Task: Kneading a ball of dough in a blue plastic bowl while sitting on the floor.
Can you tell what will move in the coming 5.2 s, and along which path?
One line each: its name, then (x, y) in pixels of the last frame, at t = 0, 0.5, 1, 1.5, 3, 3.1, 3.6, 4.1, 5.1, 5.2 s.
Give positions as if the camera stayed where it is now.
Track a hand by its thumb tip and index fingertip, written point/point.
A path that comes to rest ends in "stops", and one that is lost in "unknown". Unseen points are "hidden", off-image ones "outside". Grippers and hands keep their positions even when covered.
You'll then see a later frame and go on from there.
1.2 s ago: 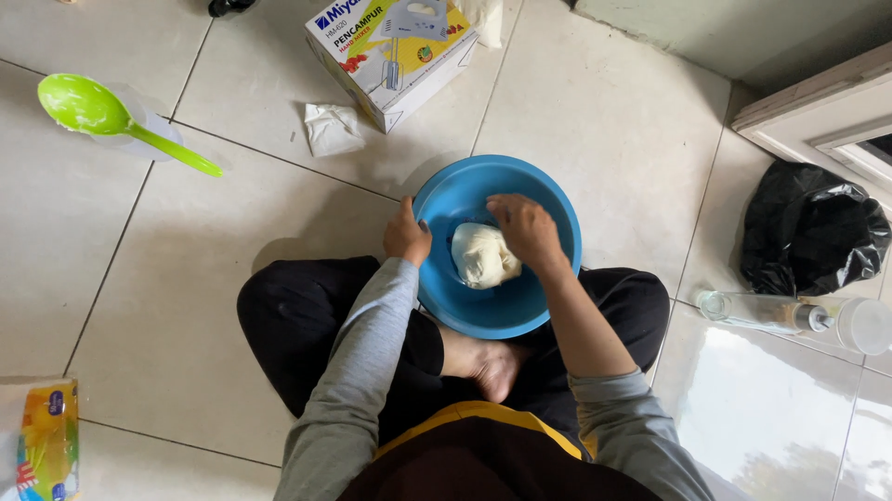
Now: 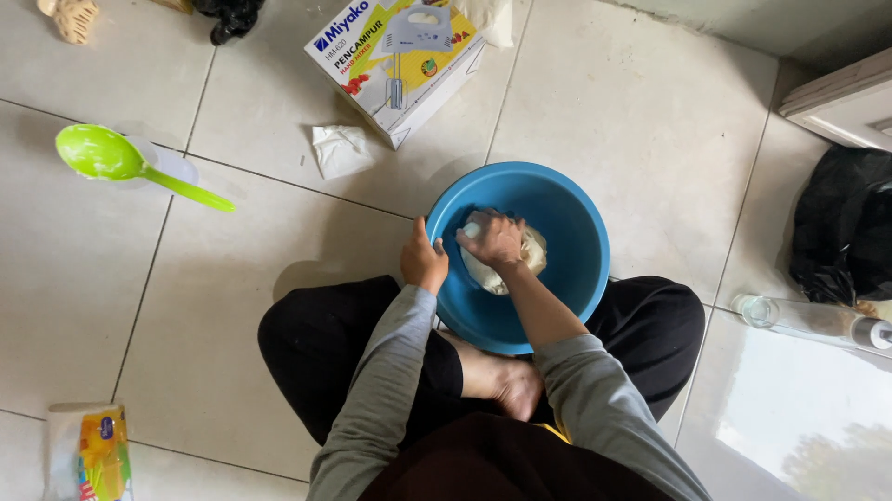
ball of white dough: (503, 255) (518, 270) (495, 259) (493, 257) (498, 263) (487, 285) (464, 305) (476, 279) (476, 261) (480, 271)
blue plastic bowl: (517, 257) (508, 259) (509, 257) (509, 260) (520, 258) (518, 258) (498, 280) (495, 279) (502, 280) (503, 281)
left hand: (437, 240)/(421, 220) (430, 242)/(416, 215) (431, 242)/(415, 217) (430, 243)/(414, 219) (436, 229)/(435, 209) (438, 230)/(434, 211) (453, 208)/(433, 216) (456, 218)/(440, 215) (443, 229)/(435, 212) (444, 230)/(436, 212)
right hand: (461, 233)/(471, 228) (552, 243)/(553, 248) (500, 256)/(499, 252) (483, 249)/(491, 249) (489, 215)/(506, 231) (461, 250)/(475, 260) (468, 331)/(445, 298) (454, 273)/(469, 244) (482, 283)/(482, 271) (484, 298)/(484, 285)

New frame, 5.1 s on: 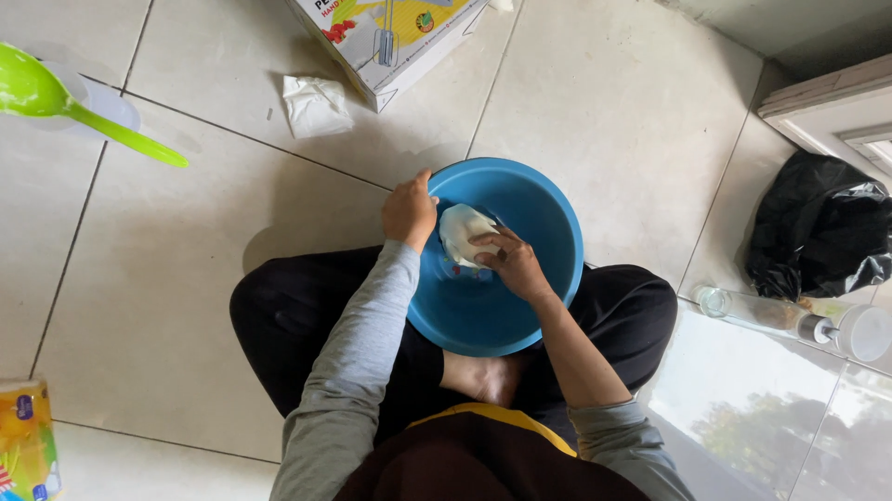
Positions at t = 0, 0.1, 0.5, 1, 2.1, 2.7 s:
ball of white dough: (468, 235) (471, 245) (474, 243) (474, 252) (504, 285) (485, 276)
right hand: (473, 260)/(475, 247) (473, 274)/(474, 261) (463, 260)/(463, 264) (489, 317)/(467, 297) (492, 299)/(520, 264) (453, 299)/(470, 247)

